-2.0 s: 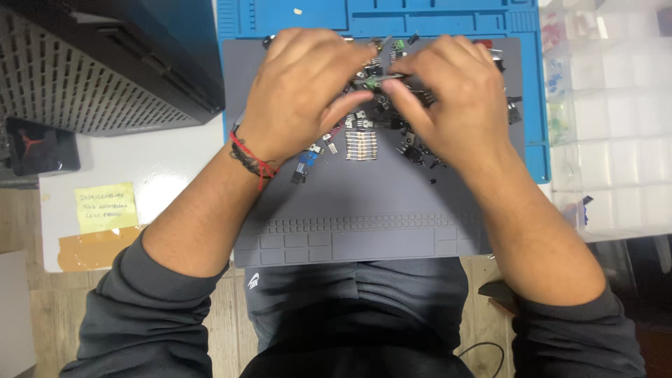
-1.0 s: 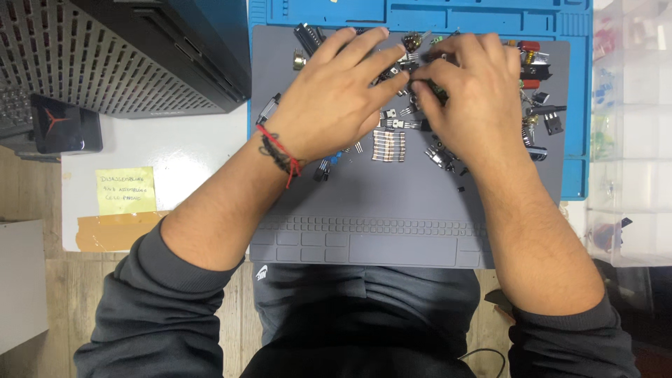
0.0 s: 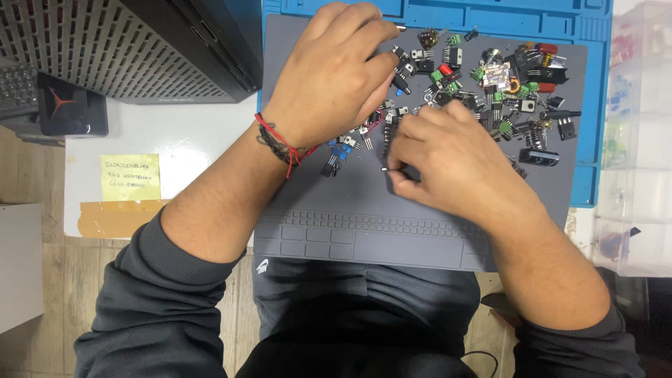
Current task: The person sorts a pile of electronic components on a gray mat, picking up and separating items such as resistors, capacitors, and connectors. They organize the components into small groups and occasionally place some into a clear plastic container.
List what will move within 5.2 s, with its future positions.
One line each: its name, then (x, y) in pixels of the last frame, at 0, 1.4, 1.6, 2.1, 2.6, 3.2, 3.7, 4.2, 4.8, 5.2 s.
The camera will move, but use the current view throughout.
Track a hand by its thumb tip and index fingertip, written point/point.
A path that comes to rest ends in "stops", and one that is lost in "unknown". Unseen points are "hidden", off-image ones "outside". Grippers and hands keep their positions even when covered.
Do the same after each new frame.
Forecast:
left hand: (388, 69)/(377, 67) (376, 73)/(382, 64) (377, 73)/(379, 66) (380, 77)/(383, 67) (380, 71)/(381, 67) (380, 76)/(380, 66) (381, 77)/(382, 67) (378, 70)/(381, 58) (319, 28)/outside unknown
right hand: (391, 171)/(401, 169) (451, 95)/(442, 81) (419, 167)/(402, 161) (428, 134)/(441, 123) (425, 63)/(421, 55) (413, 165)/(421, 148) (402, 183)/(420, 160) (398, 176)/(420, 155) (453, 121)/(459, 109) (455, 119)/(458, 110)

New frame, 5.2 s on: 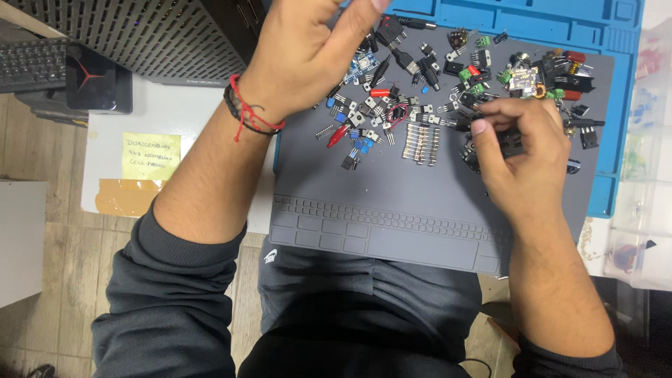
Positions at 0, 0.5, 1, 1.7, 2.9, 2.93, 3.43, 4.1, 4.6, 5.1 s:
small axial diode: hidden hidden hidden (493, 98) (411, 167) (411, 166) (413, 166) hidden hidden hidden
right hand: (481, 120)/(484, 112) (521, 116)/(563, 74) outside (498, 97)/(497, 95) (410, 176)/(416, 159) (408, 175)/(417, 155) (405, 169)/(431, 140) (667, 98)/(644, 62) outside/(666, 72) outside

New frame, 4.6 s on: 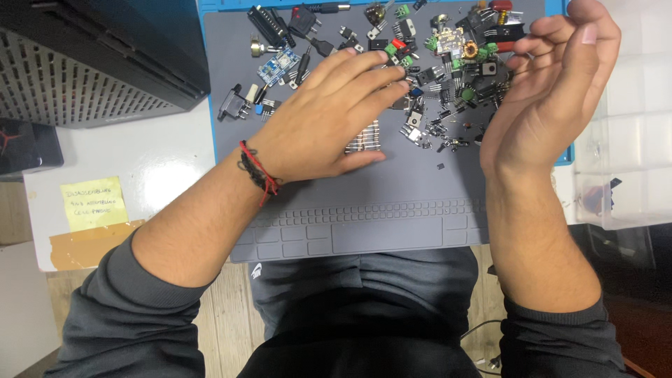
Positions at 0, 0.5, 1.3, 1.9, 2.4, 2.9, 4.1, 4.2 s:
small silver circuit board: (450, 41) (450, 41) (450, 41) (431, 50) stops
left hand: (386, 162)/(405, 89) (389, 133)/(391, 76) (378, 113)/(378, 71) (372, 101)/(372, 66) (364, 87)/(365, 45) (351, 103)/(366, 90) (381, 164)/(383, 125) (381, 159)/(385, 121)
right hand: (593, 37)/(576, 4) outside/(664, 87) (499, 17)/(496, 32) (458, 46)/(459, 42) (454, 45)/(459, 47) (418, 89)/(423, 88) (604, 14)/(611, 26) (513, 62)/(521, 69)

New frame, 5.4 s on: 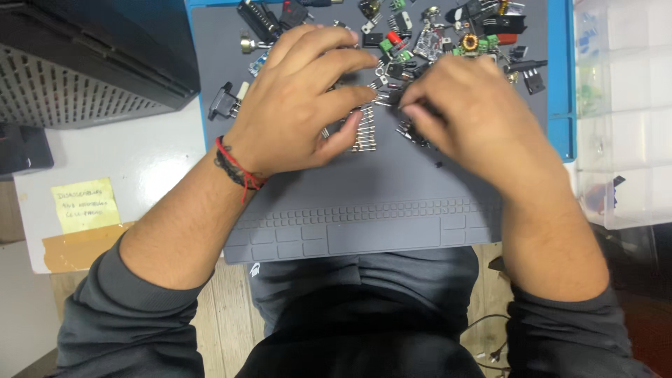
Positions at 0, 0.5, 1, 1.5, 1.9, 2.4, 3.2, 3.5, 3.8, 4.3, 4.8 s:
black rectangular component: (505, 24) (505, 24) (505, 24) (544, 18) hidden hidden hidden hidden hidden hidden hidden
left hand: (358, 108)/(368, 97) (357, 105)/(366, 99) (362, 104)/(376, 86) (349, 86)/(364, 41) (344, 85)/(357, 28) (345, 82)/(357, 33) (328, 67)/(342, 21) (313, 45)/(338, 6) (308, 49)/(327, 7) (307, 75)/(300, 8) (274, 172)/(286, 8)
right hand: (404, 114)/(410, 106) (502, 35)/(493, 35) outside (530, 25)/outside outside (493, 18)/outside (604, 2)/(579, 6) (564, 56)/(536, 58) (550, 54)/(517, 70) (543, 49)/(504, 81) (571, 56)/(506, 85)

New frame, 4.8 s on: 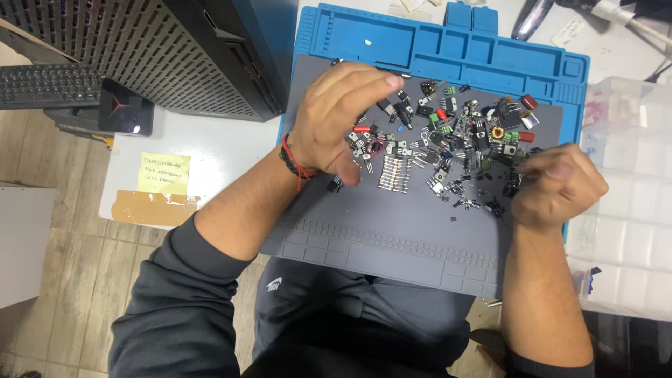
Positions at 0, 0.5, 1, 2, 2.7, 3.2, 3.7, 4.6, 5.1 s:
thin wire-lead resistor: hidden hidden hidden hidden (426, 149) (432, 148) (446, 140) (435, 150) (420, 154)
left hand: (349, 187)/(390, 87) (350, 163)/(380, 128) (413, 186)/(391, 162) (399, 195)/(400, 182) (404, 193)/(389, 173) (406, 185)/(386, 196) (407, 189)/(391, 204) (414, 166)/(420, 166) (421, 159)/(419, 136)
right hand: (570, 165)/(520, 172) (433, 155)/(439, 148) (419, 173)/(425, 159) (420, 167)/(423, 158) (428, 159)/(432, 141) (437, 148)/(434, 141) (444, 138)/(454, 138) (435, 149)/(445, 143) (414, 157)/(428, 156)

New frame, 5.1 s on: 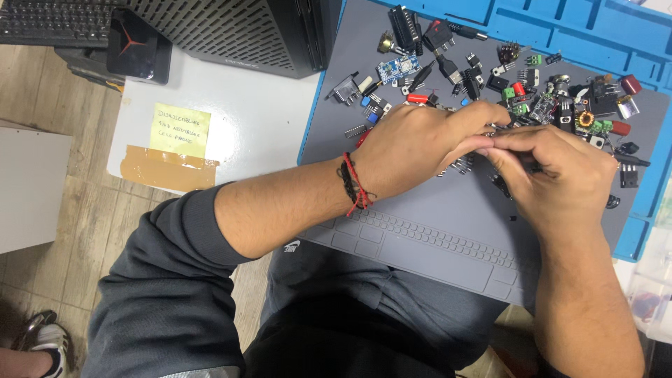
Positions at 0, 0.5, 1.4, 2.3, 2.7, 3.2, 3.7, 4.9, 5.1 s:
thin wire-lead resistor: (489, 140) (491, 147) (490, 157) (496, 149) (492, 156) (496, 146) (537, 125) outside outside
thin wire-lead resistor: hidden hidden hidden hidden hidden (492, 143) (497, 119) (486, 117) (488, 118)
left hand: (492, 147)/(493, 117) (493, 157)/(497, 116) (481, 161)/(497, 121) (490, 156)/(507, 140) (485, 157)/(500, 152) (490, 144)/(486, 149) (486, 125)/(487, 121) (479, 115)/(483, 113) (480, 116)/(487, 114)
right hand: (478, 143)/(497, 144) (482, 149)/(499, 144) (464, 169)/(507, 150) (483, 155)/(496, 149) (478, 154)/(497, 152) (473, 155)/(508, 143) (530, 130)/(555, 119) outside outside

